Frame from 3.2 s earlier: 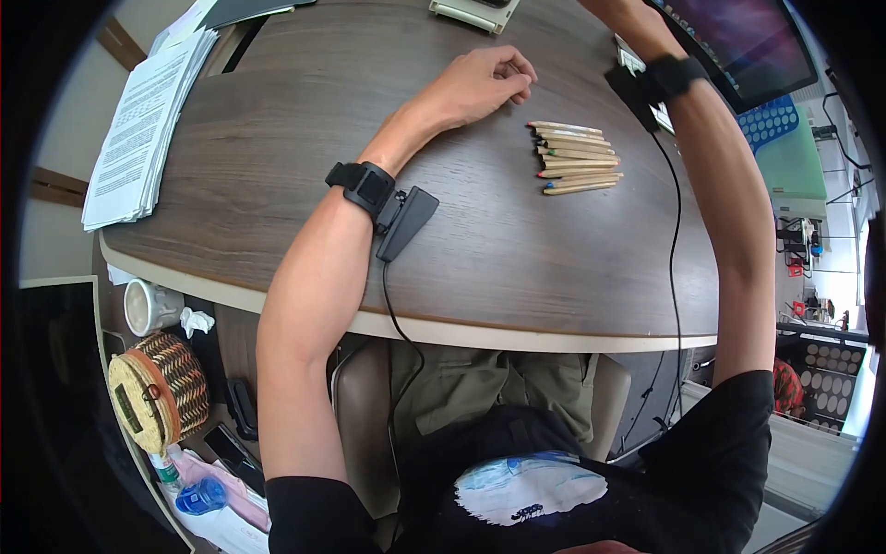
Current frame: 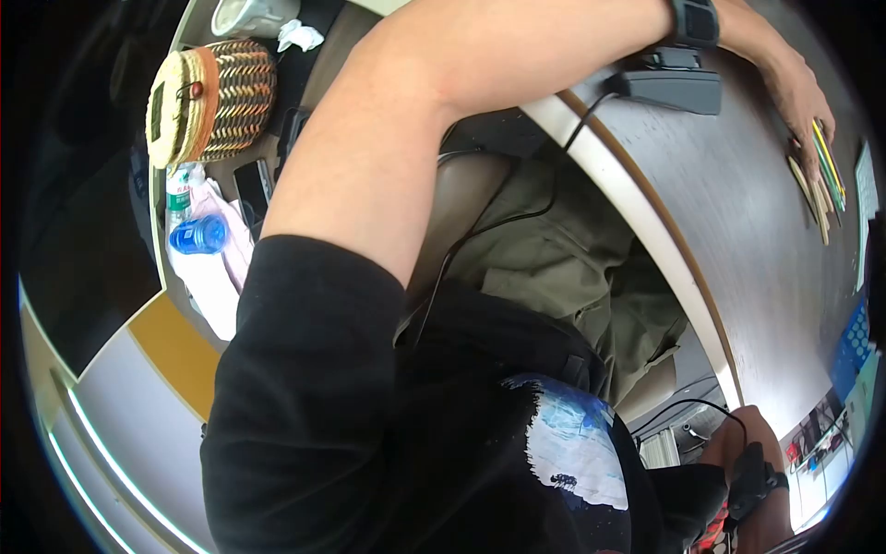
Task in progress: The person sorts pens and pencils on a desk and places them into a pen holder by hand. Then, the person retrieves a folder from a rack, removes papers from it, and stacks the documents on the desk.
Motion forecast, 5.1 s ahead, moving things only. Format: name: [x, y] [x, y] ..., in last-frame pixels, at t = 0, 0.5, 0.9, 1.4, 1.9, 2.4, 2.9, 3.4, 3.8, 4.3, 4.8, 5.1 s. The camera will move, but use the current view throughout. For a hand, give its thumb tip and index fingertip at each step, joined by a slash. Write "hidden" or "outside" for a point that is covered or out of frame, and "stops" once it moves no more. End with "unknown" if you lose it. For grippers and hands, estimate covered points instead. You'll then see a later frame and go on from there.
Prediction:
bunch of wooden and colored pencils: hidden hidden [825, 175] [832, 180] [835, 175] [835, 175] [834, 176] [827, 176] [828, 188] [829, 185] [832, 215] [829, 212]
bunch of pens: hidden hidden hidden hidden hidden hidden hidden hidden [857, 206] [849, 212] [840, 246] [836, 235]

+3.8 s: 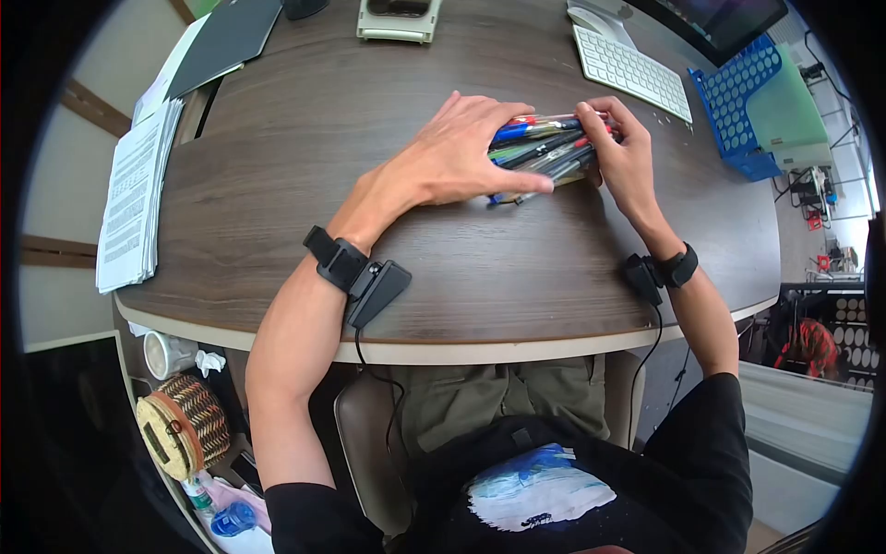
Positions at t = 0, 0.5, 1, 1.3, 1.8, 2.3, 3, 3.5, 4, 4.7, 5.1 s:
bunch of wooden and colored pencils: [533, 166] [540, 156] [565, 168] [569, 162] [566, 160] [546, 152] [519, 161] [528, 151] [504, 149] [497, 144] [528, 154]
bunch of pens: [548, 150] [556, 156] [586, 175] [585, 167] [581, 164] [565, 156] [555, 137] [566, 145] [553, 123] [524, 102] [559, 108]
left hand: [539, 194]/[528, 114] [521, 199]/[528, 120] [547, 210]/[569, 117] [544, 191]/[574, 125] [545, 182]/[565, 122] [535, 174]/[535, 120] [551, 183]/[509, 103] [541, 182]/[531, 105] [535, 149]/[515, 109] [524, 132]/[491, 82] [533, 214]/[526, 92]
right hand: [581, 110]/[576, 118] [613, 126]/[606, 119] [637, 120]/[626, 127] [641, 121]/[630, 125] [640, 125]/[628, 127] [636, 131]/[623, 132] stops

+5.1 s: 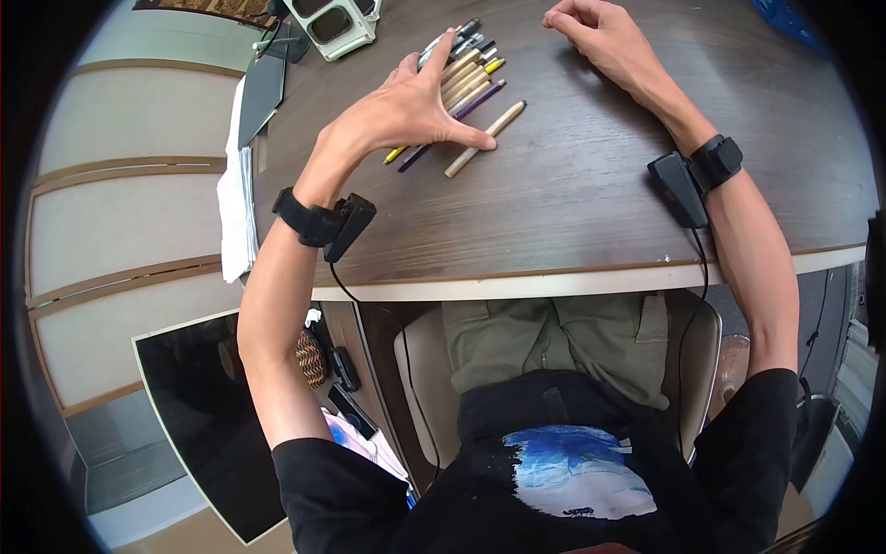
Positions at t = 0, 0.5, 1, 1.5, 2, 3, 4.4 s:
bunch of wooden and colored pencils: [457, 94] [455, 78] [478, 113] [492, 104] [481, 107] [484, 104] [485, 90]
left hand: [480, 148]/[437, 41] [447, 114]/[438, 41] [500, 121]/[476, 68] [515, 183]/[474, 51] [489, 145]/[467, 62] [506, 150]/[460, 35] [508, 130]/[466, 39]
right hand: [552, 15]/[554, 24] [548, 15]/[550, 26] [550, 19]/[553, 26] [549, 20]/[552, 25] [549, 20]/[553, 28] [534, 43]/[547, 45] [538, 36]/[535, 46]

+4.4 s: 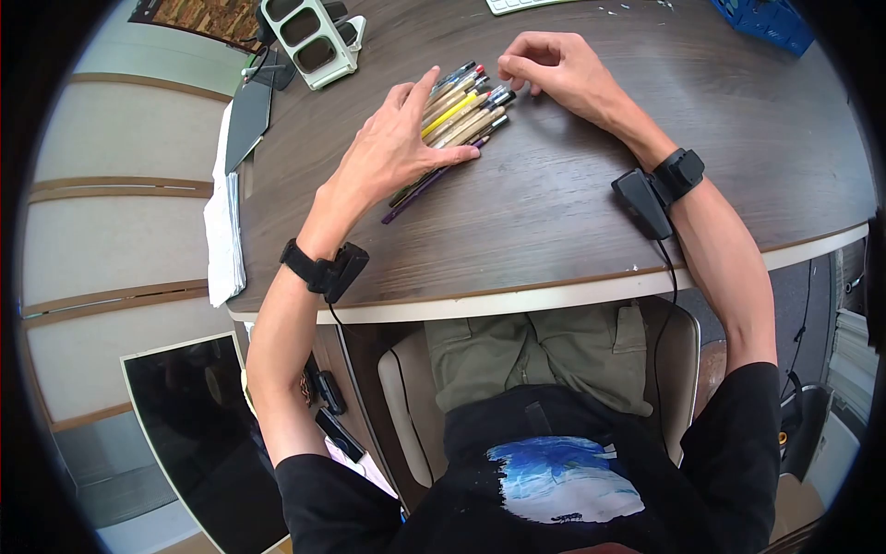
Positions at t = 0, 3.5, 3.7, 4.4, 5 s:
bunch of wooden and colored pencils: [454, 119] [430, 178] [442, 143] [459, 119] [439, 120]
left hand: [476, 156]/[437, 71] [443, 220]/[381, 156] [446, 211]/[373, 133] [457, 177]/[424, 88] [428, 176]/[424, 89]
right hand: [502, 66]/[500, 74] [513, 64]/[535, 86] [507, 65]/[530, 86] [495, 66]/[511, 64] [483, 104]/[476, 84]

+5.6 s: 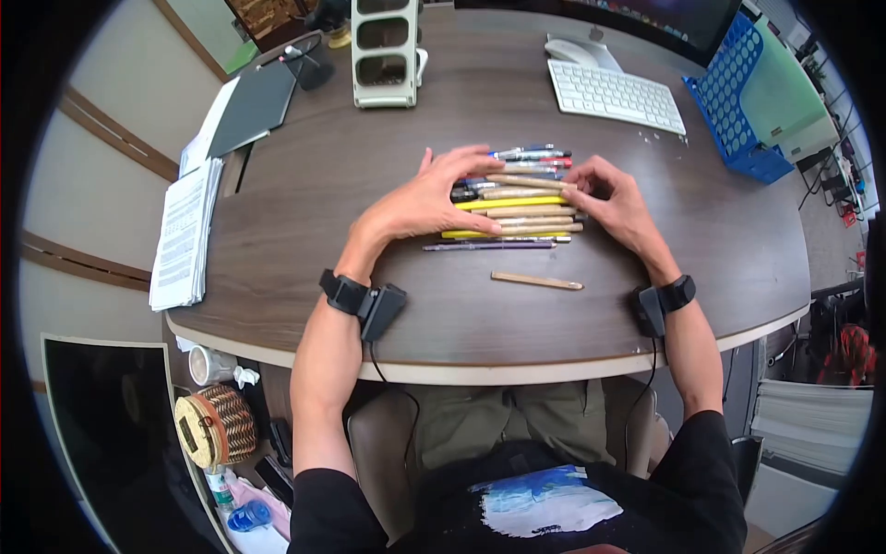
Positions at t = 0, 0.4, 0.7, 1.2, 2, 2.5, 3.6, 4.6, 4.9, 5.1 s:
bunch of wooden and colored pencils: [512, 205] [536, 218] [532, 210] [525, 210] [525, 209] [529, 235] [531, 244] stops
blue-capped pen: [518, 151] [518, 151] [518, 151] [518, 151] [523, 154] [530, 184] [580, 144] stops
black pen: hidden hidden hidden hidden hidden [541, 198] [570, 165] [579, 149] stops
clear pen with red cap: hidden hidden hidden hidden hidden hidden [554, 209] [574, 162] [577, 154] [577, 154]
clear pen with red cap: hidden hidden hidden hidden hidden hidden hidden [539, 191] [540, 179] [561, 150]
left hand: [496, 238]/[500, 163] [508, 305]/[557, 206] [505, 274]/[524, 170] [498, 268]/[500, 164] [500, 266]/[502, 162] [498, 281]/[528, 190] [498, 277]/[515, 193] [500, 278]/[517, 189] [501, 278]/[517, 191] [500, 279]/[513, 196]
right hand: [565, 194]/[569, 185] [569, 189]/[570, 183] [578, 174]/[576, 174] [609, 153]/[602, 153] [565, 181]/[562, 158] [566, 192]/[566, 185] [584, 179]/[585, 169] [579, 190]/[589, 181] [580, 195]/[590, 192] [592, 181]/[605, 177]

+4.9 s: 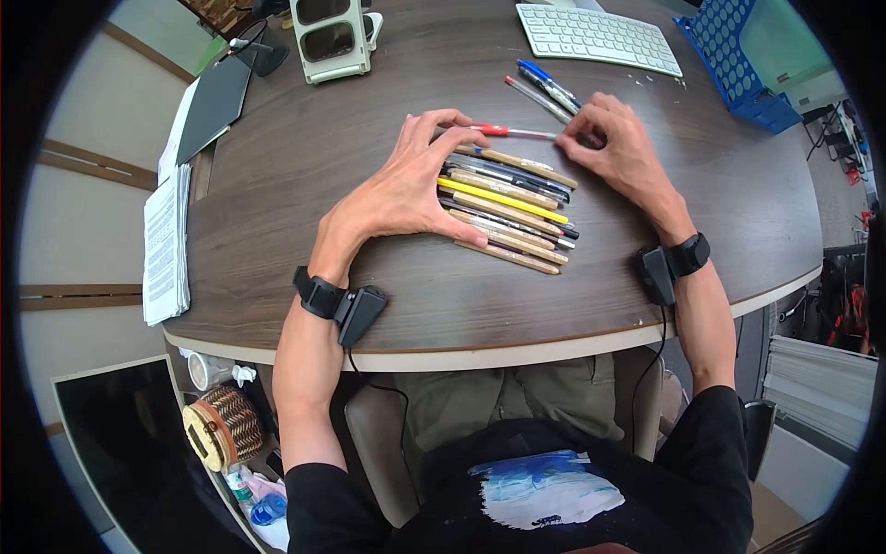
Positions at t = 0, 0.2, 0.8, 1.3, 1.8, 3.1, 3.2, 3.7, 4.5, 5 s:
clear pen with red cap: [515, 133] [536, 98] stops
short wooden pencil: [532, 166] [533, 168] [518, 144] [506, 130] [506, 130] [497, 128] [497, 128] [497, 128] [428, 89] [418, 86]
short wooden pencil: hidden hidden [527, 163] [518, 145] [515, 143] [508, 134] [510, 134] [501, 135] [434, 93] [432, 95]
left hand: [477, 250]/[486, 149] [475, 251]/[482, 155] [473, 249]/[488, 153] [473, 168]/[474, 135] [478, 173]/[483, 146] [478, 172]/[480, 148] [479, 173]/[479, 148] [479, 172]/[479, 148] [426, 126]/[423, 114] [435, 146]/[438, 139]
right hand: [562, 147]/[575, 143] [577, 130]/[591, 125] [552, 159]/[559, 150] [559, 142]/[567, 137] [552, 154]/[554, 144] [559, 144]/[559, 134] [561, 143]/[561, 134] [556, 149]/[553, 136] [544, 179]/[537, 171] [541, 179]/[540, 171]

